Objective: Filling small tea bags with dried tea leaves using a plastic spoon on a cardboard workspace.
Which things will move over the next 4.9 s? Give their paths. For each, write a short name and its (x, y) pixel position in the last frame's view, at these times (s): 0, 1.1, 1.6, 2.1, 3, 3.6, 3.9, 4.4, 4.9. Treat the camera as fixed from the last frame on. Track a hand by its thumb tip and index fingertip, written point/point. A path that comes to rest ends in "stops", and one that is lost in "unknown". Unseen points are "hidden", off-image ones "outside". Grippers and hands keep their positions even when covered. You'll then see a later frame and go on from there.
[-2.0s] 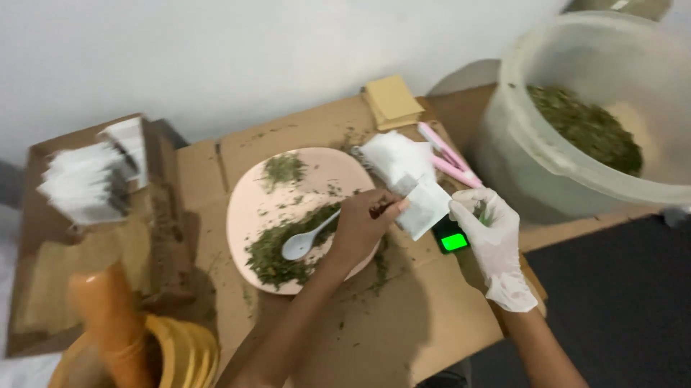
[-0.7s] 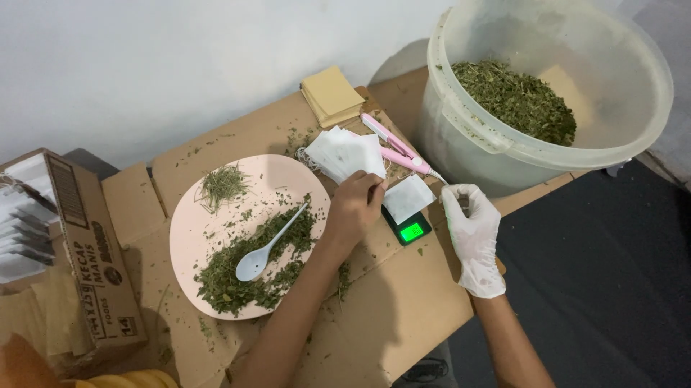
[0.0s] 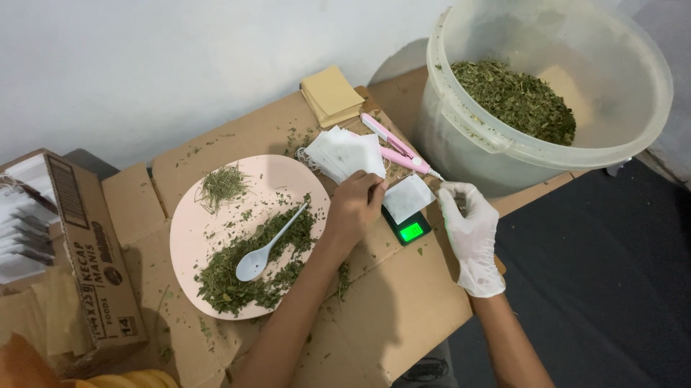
white tea bag with leaves: (408, 198) (208, 247) (205, 253) (205, 261) (213, 261) (202, 234) (205, 236) (203, 240) (203, 242)
white plastic spoon: (268, 249) (272, 250) (274, 247) (277, 182) (274, 218) (262, 210) (261, 212) stops
left hand: (387, 178)/(379, 182) (204, 243)/(202, 244) (199, 249)/(202, 253) (199, 251)/(205, 253) (177, 248)/(208, 248) (187, 248)/(196, 232) (188, 245)/(200, 230) (185, 246)/(197, 231) (185, 245)/(201, 237)
right hand: (443, 193)/(444, 188) (280, 239)/(280, 229) (279, 233)/(280, 230) (303, 181)/(291, 172) (290, 207)/(284, 207) (279, 203)/(271, 203) (268, 209)/(266, 208) stops

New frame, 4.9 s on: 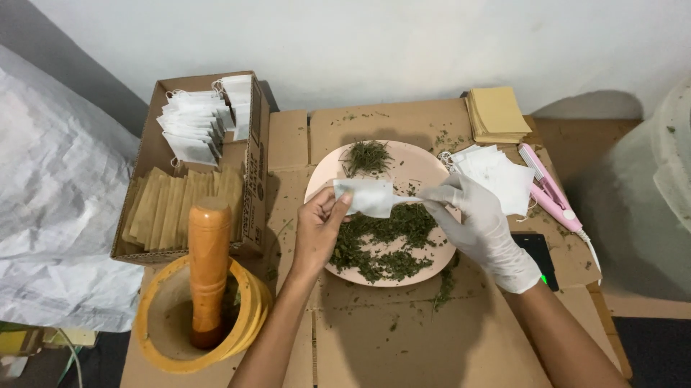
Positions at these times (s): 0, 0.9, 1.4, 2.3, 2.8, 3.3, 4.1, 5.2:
white tea bag with leaves: (363, 198) (365, 203) (368, 203) (345, 188) (362, 194) (370, 198) (367, 202) (377, 182)
white plastic spoon: (397, 199) (398, 203) (400, 202) (416, 183) (405, 188) (403, 195) (401, 200) (410, 197)
left hand: (349, 195)/(358, 194) (347, 197)/(355, 192) (351, 197)/(359, 192) (328, 188)/(332, 181) (347, 197)/(352, 189) (354, 198)/(362, 193) (348, 199)/(357, 194) (364, 208)/(363, 193)
right hand: (425, 199)/(421, 197) (426, 199)/(421, 195) (424, 201)/(416, 195) (448, 186)/(448, 179) (437, 192)/(434, 184) (433, 195)/(430, 193) (430, 197)/(423, 196) (421, 199)/(418, 181)

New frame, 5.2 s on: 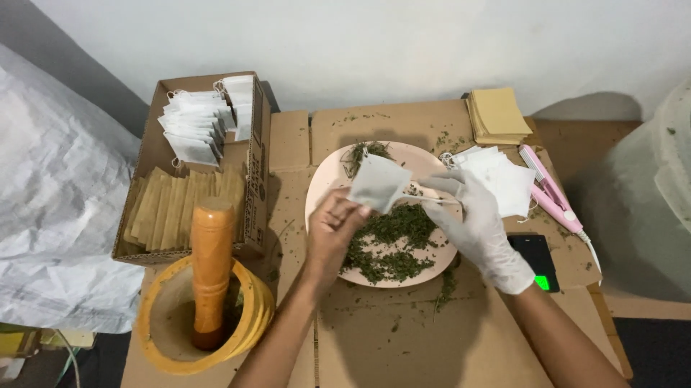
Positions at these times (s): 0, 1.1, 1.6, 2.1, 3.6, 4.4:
white tea bag with leaves: (379, 182) (397, 212) (426, 222) (544, 244) (554, 249) (554, 249)
left hand: (366, 208)/(365, 193) (409, 234)/(407, 215) (413, 228)/(413, 221) (518, 233)/(516, 230) (540, 223)/(532, 219) (542, 217)/(532, 215)
right hand: (424, 200)/(420, 182) (422, 214)/(421, 219) (450, 217)/(451, 212) (567, 252)/(579, 245) (596, 260)/(602, 255) (592, 261)/(599, 255)

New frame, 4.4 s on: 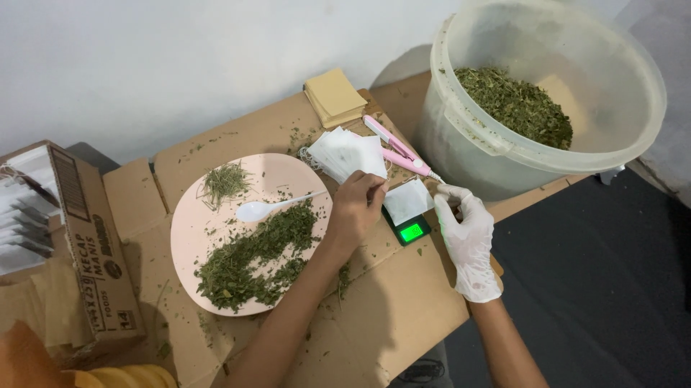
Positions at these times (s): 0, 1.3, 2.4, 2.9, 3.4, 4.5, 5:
white tea bag with leaves: (408, 200) (253, 209) outside outside outside (1, 251) outside
left hand: (387, 178)/(380, 179) (230, 210)/(234, 211) (229, 240)/(229, 213) (217, 241)/(217, 226) (207, 264)/(198, 236) outside outside
right hand: (437, 199)/(441, 190) (268, 223)/(269, 209) outside outside outside (12, 248)/(4, 224) outside

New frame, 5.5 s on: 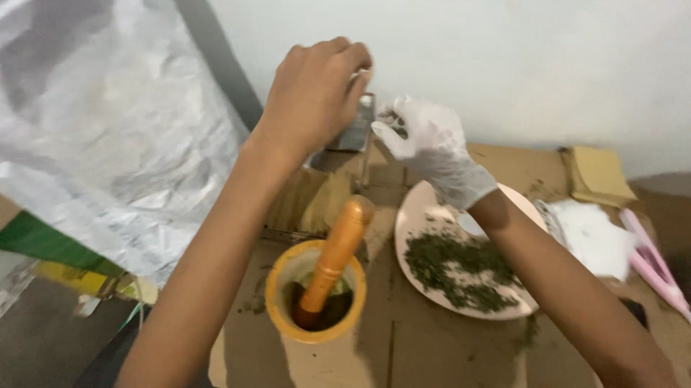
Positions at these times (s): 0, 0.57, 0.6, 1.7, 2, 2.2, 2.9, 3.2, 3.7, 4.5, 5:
white plastic spoon: (478, 227) (478, 227) (478, 227) (478, 227) (478, 227) (478, 227) (478, 227) (478, 227) (478, 227) (502, 231) (481, 229)
white drawstring tea bag: hidden hidden hidden (654, 254) (561, 237) (507, 236) (496, 245) (496, 252) (489, 250) (479, 238) (437, 209)
left hand: (364, 74)/(363, 71) (587, 300)/(580, 299) (592, 291)/(584, 290) (681, 254)/(640, 232) (542, 226)/(533, 229) (492, 226)/(481, 235) (500, 249)/(489, 243) (509, 260)/(495, 255) (512, 254)/(503, 240) (488, 244)/(490, 227) (456, 215)/(430, 191)
right hand: (376, 127)/(386, 117) (589, 241)/(588, 231) (599, 243)/(597, 231) (690, 238)/(668, 237) (567, 236)/(562, 223) (525, 223)/(523, 226) (504, 257)/(517, 228) (506, 260)/(507, 254) (499, 262)/(496, 258) (530, 247)/(518, 231) (512, 238)/(520, 238)

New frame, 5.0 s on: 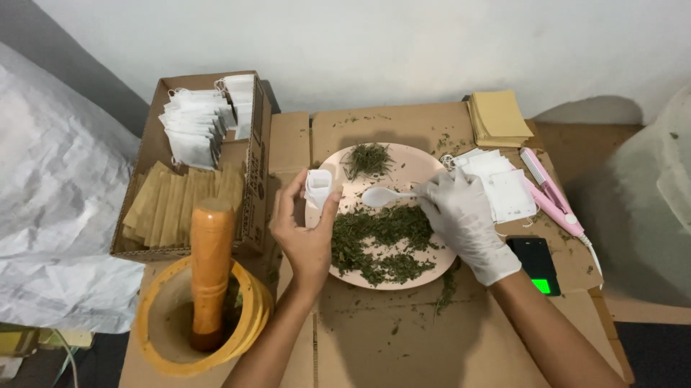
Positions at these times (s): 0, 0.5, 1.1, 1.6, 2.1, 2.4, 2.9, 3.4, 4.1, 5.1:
white plastic spoon: (396, 195) (350, 212) (387, 244) (434, 202) (452, 195) (455, 195) (472, 189) (475, 197) (427, 230) (439, 192)
white drawstring tea bag: (317, 192) (310, 192) (314, 192) (320, 198) (358, 210) (360, 211) (360, 209) (361, 210) (363, 213) (375, 224)
left hand: (339, 193)/(306, 173) (334, 193)/(298, 171) (340, 193)/(305, 172) (345, 200)/(312, 177) (386, 218)/(362, 186) (386, 219)/(368, 189) (383, 216)/(366, 188) (386, 219)/(367, 188) (385, 219)/(367, 189) (401, 238)/(384, 198)
right hand: (419, 200)/(426, 199) (363, 201)/(366, 199) (405, 233)/(397, 238) (467, 214)/(450, 201) (471, 198)/(482, 193) (471, 200)/(482, 192) (504, 182)/(501, 175) (497, 187)/(491, 187) (440, 214)/(446, 231) (462, 175)/(456, 182)

